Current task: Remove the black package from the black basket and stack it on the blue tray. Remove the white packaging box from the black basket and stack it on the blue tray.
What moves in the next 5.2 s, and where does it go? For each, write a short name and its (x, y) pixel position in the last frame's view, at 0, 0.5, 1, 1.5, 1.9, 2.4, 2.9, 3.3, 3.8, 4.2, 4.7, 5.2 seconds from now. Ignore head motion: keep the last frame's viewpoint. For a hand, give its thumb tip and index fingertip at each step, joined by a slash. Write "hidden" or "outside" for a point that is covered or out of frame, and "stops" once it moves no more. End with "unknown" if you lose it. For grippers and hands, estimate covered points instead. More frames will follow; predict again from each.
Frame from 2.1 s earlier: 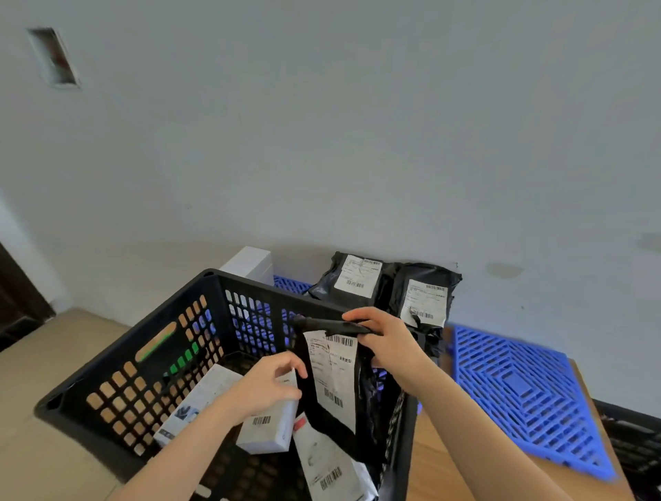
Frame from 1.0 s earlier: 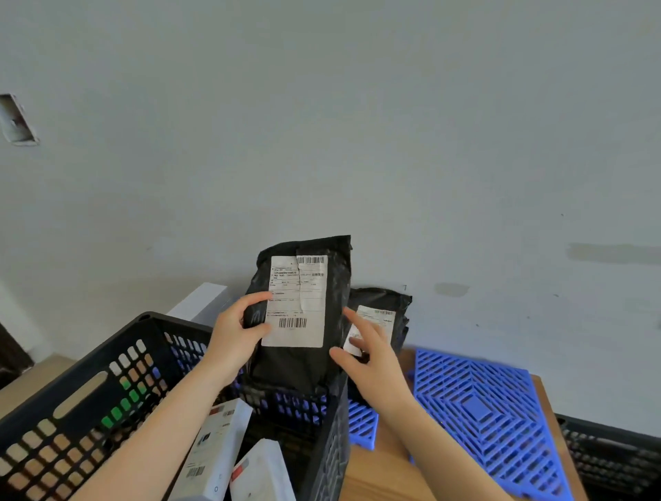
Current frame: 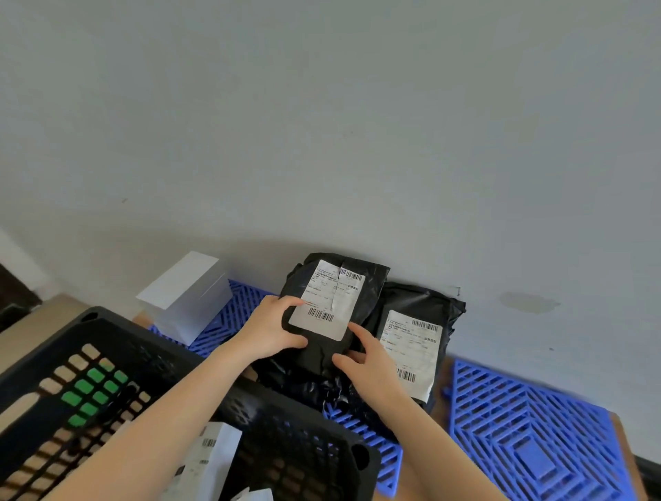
white box with barcode label: (205, 463) (205, 463) (205, 463) (224, 476) (231, 484) (215, 464) (204, 420) (364, 483) outside (544, 467) (512, 447) (513, 443)
left hand: (308, 340)/(306, 301) (175, 370)/(177, 347) outside/(144, 456) outside/(176, 441) outside/(190, 425) (136, 500)/(169, 409) outside/(121, 393) outside outside outside/(590, 475) (544, 479)/(525, 424) (550, 472)/(529, 419)
right hand: (333, 355)/(346, 319) (366, 406)/(363, 375) outside/(240, 466) (186, 484)/(217, 444) (186, 496)/(215, 449) (155, 487)/(190, 439) outside/(169, 453) outside outside outside (578, 484)/(575, 447) (585, 474)/(602, 457)

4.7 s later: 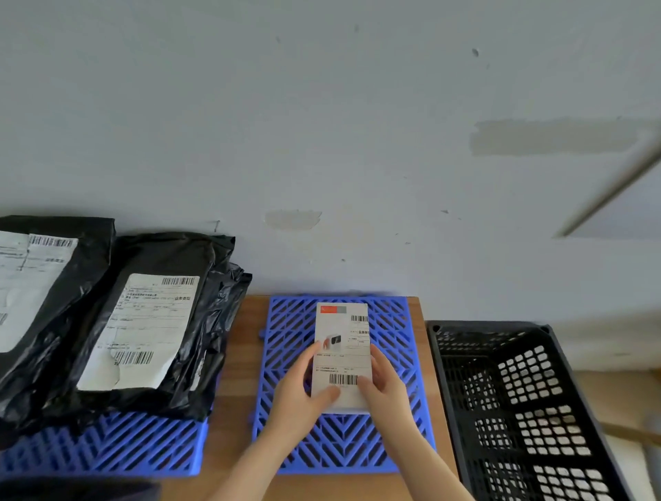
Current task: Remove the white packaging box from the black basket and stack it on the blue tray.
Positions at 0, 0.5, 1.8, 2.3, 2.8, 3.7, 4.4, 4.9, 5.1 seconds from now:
white box with product pictures: outside outside outside outside outside hidden hidden (341, 498) (355, 366)
left hand: (335, 391)/(321, 344) (337, 384)/(321, 339) outside outside outside unknown
right hand: (364, 382)/(365, 348) (365, 374)/(385, 348) outside outside outside unknown

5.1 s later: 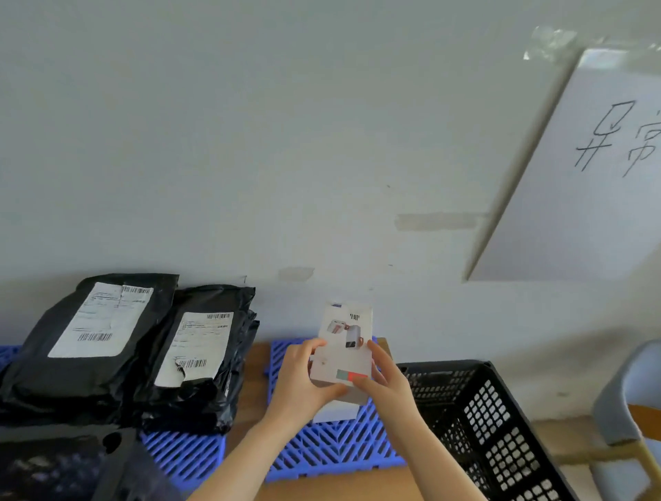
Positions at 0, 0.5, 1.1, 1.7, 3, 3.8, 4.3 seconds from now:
white box with product pictures: (343, 348) (336, 360) (339, 362) (329, 381) stops
left hand: (348, 384)/(326, 340) (347, 394)/(321, 360) (323, 394)/(303, 360) outside outside outside outside
right hand: (353, 377)/(364, 342) (351, 387)/(353, 357) (362, 373)/(366, 350) (179, 391)/(160, 376) outside outside outside

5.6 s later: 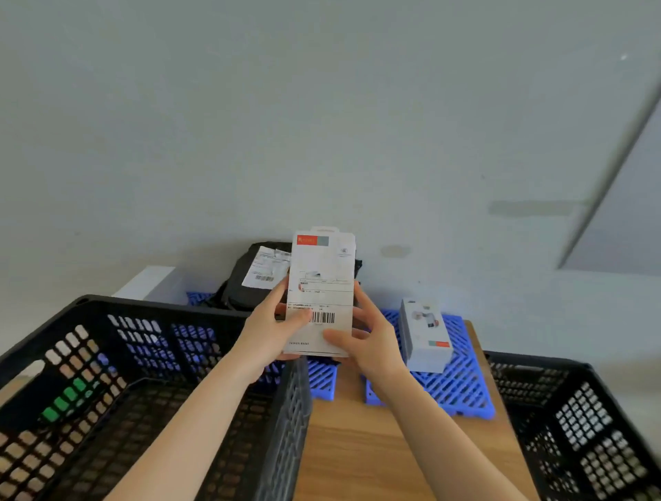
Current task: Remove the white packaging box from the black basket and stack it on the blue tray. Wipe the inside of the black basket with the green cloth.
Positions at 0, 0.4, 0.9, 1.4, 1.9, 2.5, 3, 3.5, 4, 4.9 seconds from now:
white box with hang tab and barcode: (321, 293) (427, 293) (434, 304) (430, 311) stops
left hand: (310, 309)/(295, 270) (419, 298)/(410, 276) (436, 326)/(420, 292) (434, 336)/(418, 304) (426, 345)/(416, 309) (413, 315)/(408, 302) (249, 359)/(252, 345) outside outside outside
right hand: (326, 334)/(351, 282) (442, 315)/(455, 288) (448, 315)/(451, 299) (435, 332)/(444, 303) (440, 344)/(443, 312) (446, 313)/(446, 300) (308, 312)/(297, 310) outside outside (12, 339)/(29, 333)

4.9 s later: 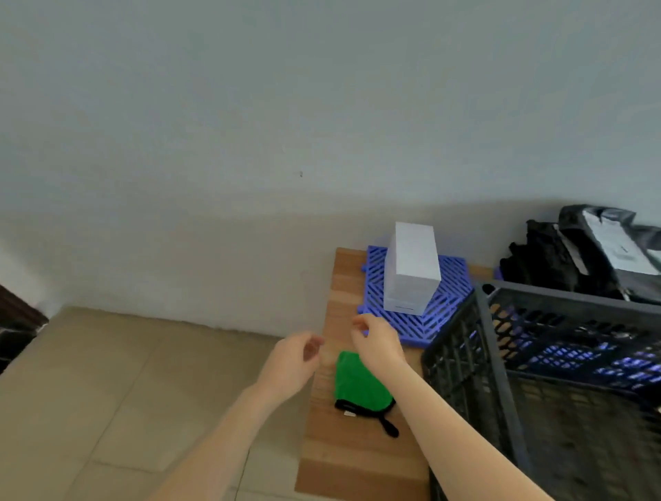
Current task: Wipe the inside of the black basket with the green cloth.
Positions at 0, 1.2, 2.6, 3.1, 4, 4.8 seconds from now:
green cloth: (362, 385) (346, 353) (554, 298) (561, 311) outside (497, 307)
left hand: (319, 356)/(322, 345) (328, 334)/(325, 317) (513, 308)/(509, 280) (525, 335)/(512, 285) (512, 327)/(490, 281) (506, 319)/(499, 267)
right hand: (356, 327)/(354, 316) (349, 366)/(347, 353) (545, 331)/(534, 288) (588, 319)/(574, 279) outside (508, 298)/(497, 269)

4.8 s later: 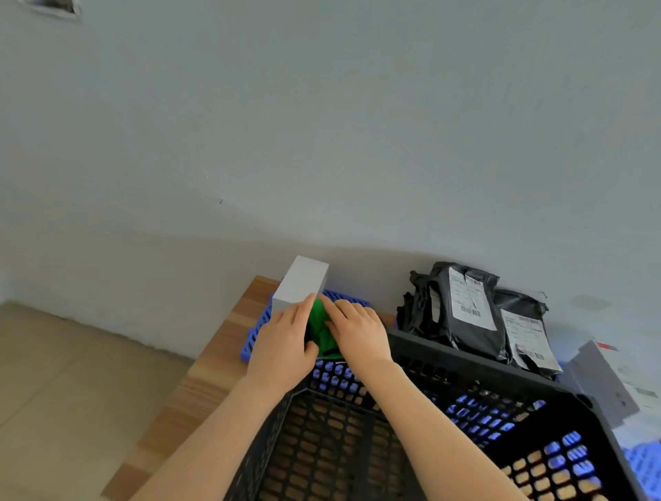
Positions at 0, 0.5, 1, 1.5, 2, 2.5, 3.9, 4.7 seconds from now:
green cloth: (325, 331) (465, 373) (538, 395) (476, 374) (329, 329) (416, 356) (587, 415) outside
left hand: (311, 336)/(312, 289) (315, 342)/(315, 304) (314, 342)/(312, 303) (318, 339)/(313, 297) (317, 345)/(314, 288) (315, 348)/(316, 306) (535, 418)/(564, 380) (529, 425)/(560, 380)
right hand: (327, 321)/(325, 295) (469, 364)/(463, 334) (543, 388)/(540, 363) (481, 372)/(477, 348) (332, 319)/(328, 294) (419, 348)/(411, 319) (594, 415)/(612, 410) outside

